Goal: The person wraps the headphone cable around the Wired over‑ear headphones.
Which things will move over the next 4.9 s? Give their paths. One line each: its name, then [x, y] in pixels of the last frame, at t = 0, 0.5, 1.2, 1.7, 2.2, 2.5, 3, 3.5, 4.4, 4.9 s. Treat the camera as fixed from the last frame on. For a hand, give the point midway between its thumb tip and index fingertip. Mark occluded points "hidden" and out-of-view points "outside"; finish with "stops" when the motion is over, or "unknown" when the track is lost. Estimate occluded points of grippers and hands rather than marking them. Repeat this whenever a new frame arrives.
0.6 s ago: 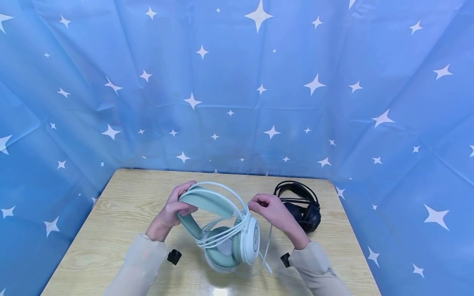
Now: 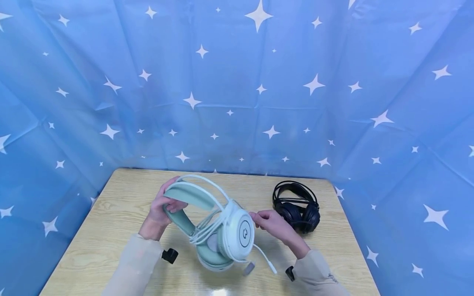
mint green wired over-ear headphones: [218, 227] [230, 225] [234, 192] [228, 187] [223, 186] [222, 187] [222, 192] [225, 201] [224, 223] [222, 229]
left hand: [187, 193] [191, 199] [197, 186] [197, 184] [197, 183] [202, 186] [207, 190] [212, 193] [212, 202] [208, 204]

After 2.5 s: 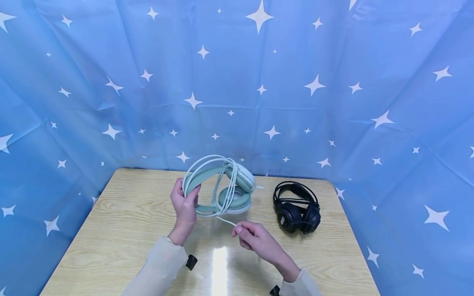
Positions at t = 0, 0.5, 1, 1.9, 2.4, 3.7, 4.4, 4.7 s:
mint green wired over-ear headphones: [223, 187] [222, 192] [225, 201] [224, 223] [223, 229] stops
left hand: [202, 186] [208, 190] [213, 193] [213, 201] [209, 203] [217, 197] [224, 192] [206, 190]
right hand: [240, 234] [252, 229] [263, 219] [264, 213] [260, 211] [253, 210] stops

